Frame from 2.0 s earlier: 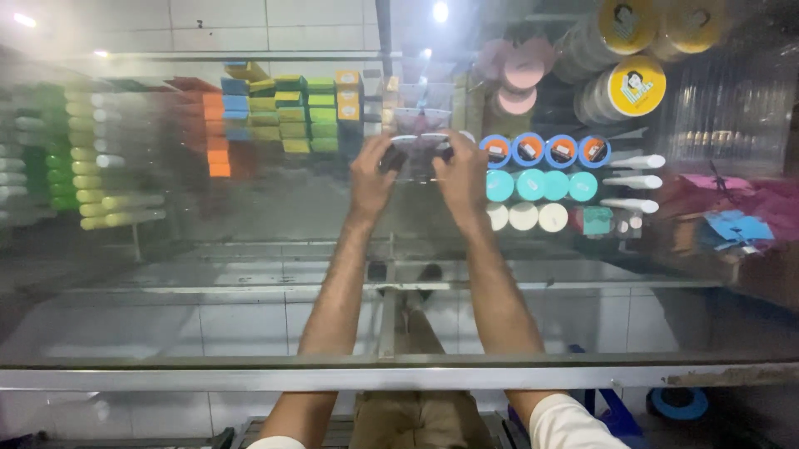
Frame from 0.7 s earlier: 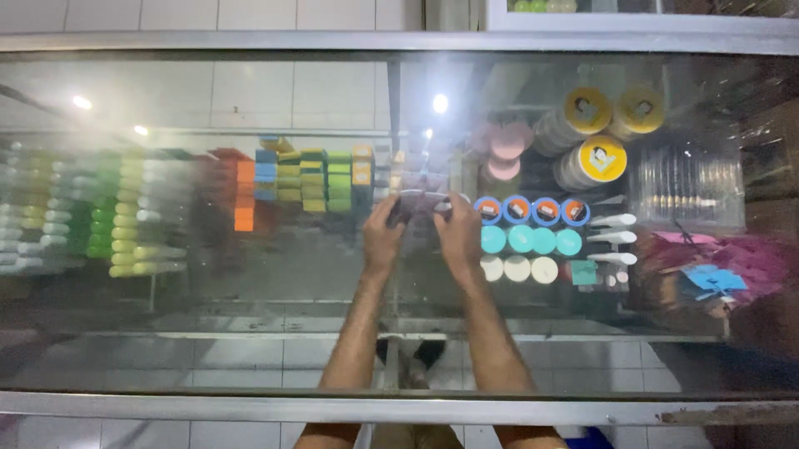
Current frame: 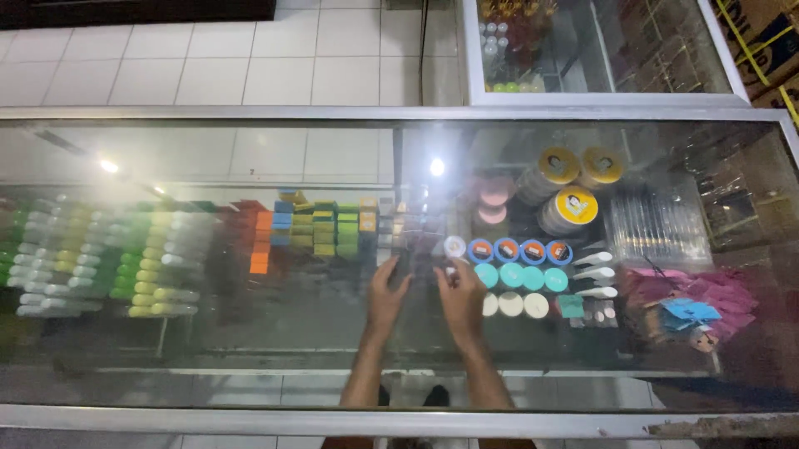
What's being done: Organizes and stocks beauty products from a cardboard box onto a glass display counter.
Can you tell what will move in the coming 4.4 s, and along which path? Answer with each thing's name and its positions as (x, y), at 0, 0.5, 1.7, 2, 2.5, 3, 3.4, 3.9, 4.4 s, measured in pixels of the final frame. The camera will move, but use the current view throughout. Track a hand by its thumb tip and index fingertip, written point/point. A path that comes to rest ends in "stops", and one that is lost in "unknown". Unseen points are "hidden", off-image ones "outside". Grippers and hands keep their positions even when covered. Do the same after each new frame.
left hand: (410, 274)/(398, 256) (344, 425)/(345, 412) outside outside outside outside outside outside outside
right hand: (436, 271)/(449, 260) (408, 422)/(430, 433) outside outside outside outside outside outside outside

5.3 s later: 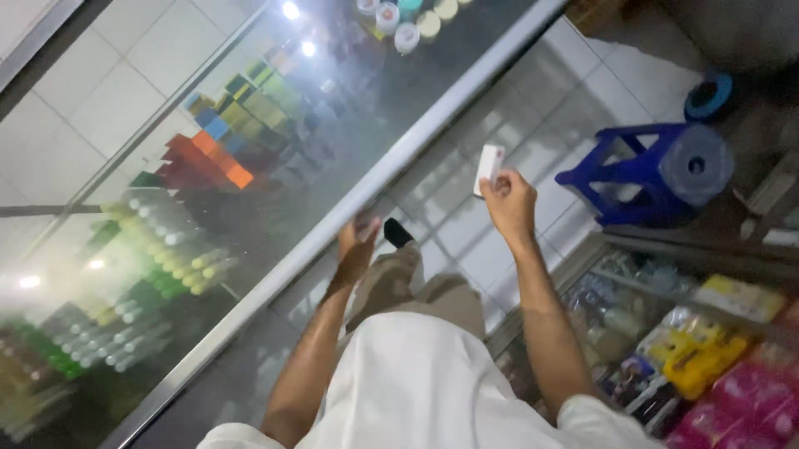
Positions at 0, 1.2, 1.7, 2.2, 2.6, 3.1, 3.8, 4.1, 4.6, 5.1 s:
white whitening cream box: (488, 171) (375, 64) (373, 62) (372, 61) (371, 55) (430, 11) stops
left hand: (376, 213)/(358, 195) (373, 70)/(354, 70) (372, 67)/(360, 70) (369, 71)/(353, 69) (370, 61)/(355, 60) (364, 174)/(353, 162) (352, 370)/(347, 362) outside outside outside
right hand: (482, 183)/(495, 180) (405, 102)/(388, 87) (402, 103)/(385, 84) (404, 102)/(386, 84) (405, 103)/(388, 87) (455, 156)/(456, 154) (356, 313)/(355, 304) outside outside outside

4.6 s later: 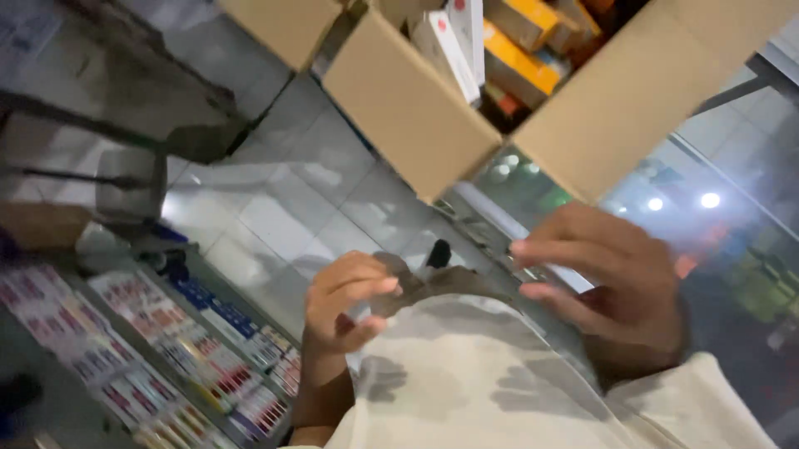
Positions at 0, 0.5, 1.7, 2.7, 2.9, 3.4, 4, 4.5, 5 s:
white whitening cream box: (468, 31) (419, 27) (644, 352) outside outside outside outside outside outside
left hand: (390, 321)/(396, 285) (332, 67)/(345, 2) (526, 355)/(713, 299) outside/(747, 422) outside outside outside outside outside
right hand: (520, 295)/(517, 253) (428, 51)/(445, 31) (645, 344)/(662, 312) outside outside outside outside outside outside

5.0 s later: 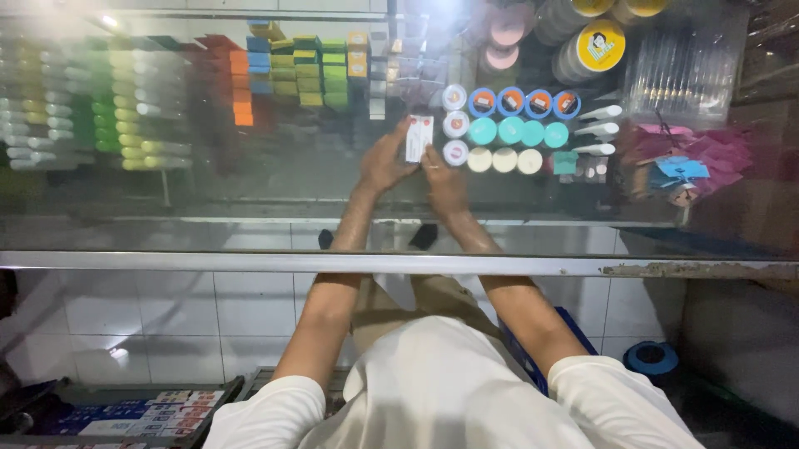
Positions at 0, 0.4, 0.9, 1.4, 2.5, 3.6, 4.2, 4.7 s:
white whitening cream box: (426, 138) (426, 139) (426, 139) (427, 138) (491, 138) stops
white whitening cream box: (413, 138) (413, 140) (414, 139) (415, 138) (476, 138) stops
left hand: (416, 164)/(409, 118) (418, 166)/(410, 119) (419, 165)/(412, 118) (418, 164)/(413, 117) (352, 268)/(350, 258) outside outside outside
right hand: (438, 174)/(424, 155) (440, 177)/(424, 156) (437, 172)/(424, 157) (439, 173)/(425, 158) (404, 289)/(397, 268) outside outside outside

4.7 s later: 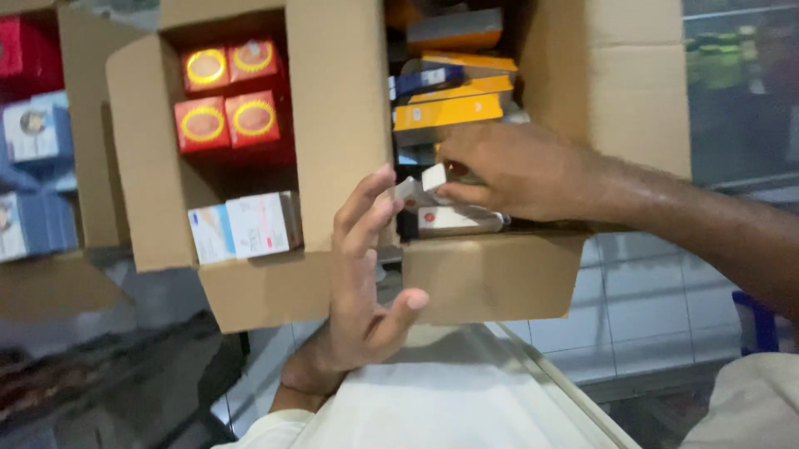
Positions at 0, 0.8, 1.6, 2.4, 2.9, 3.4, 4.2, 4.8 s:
white whitening cream box: (437, 182) (586, 319) outside outside outside outside outside outside
left hand: (427, 286)/(393, 199) (577, 402)/(675, 282) outside outside outside outside outside outside
right hand: (447, 192)/(456, 169) (654, 290)/(627, 281) outside outside outside outside outside outside

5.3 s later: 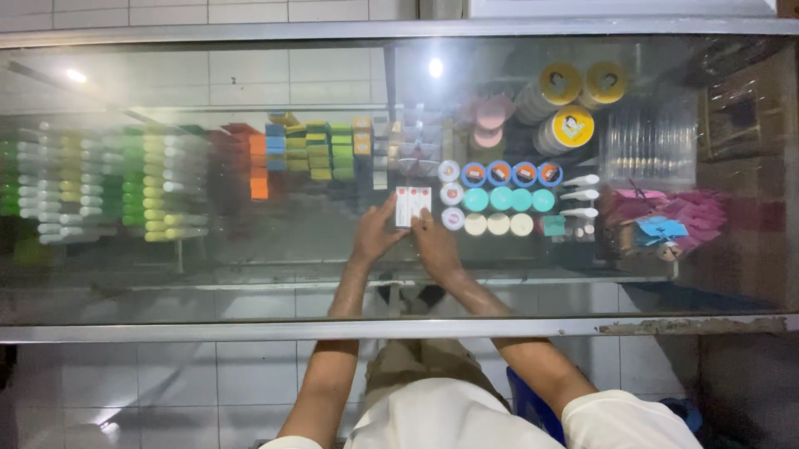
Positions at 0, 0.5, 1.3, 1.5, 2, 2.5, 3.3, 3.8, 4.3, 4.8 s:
left hand: (405, 232)/(395, 194) (392, 249)/(366, 213) (324, 365)/(325, 352) (226, 429)/(230, 396) outside outside outside outside outside outside
right hand: (424, 241)/(415, 215) (430, 263)/(422, 236) (342, 363)/(335, 355) (236, 414)/(225, 404) outside outside outside outside outside outside

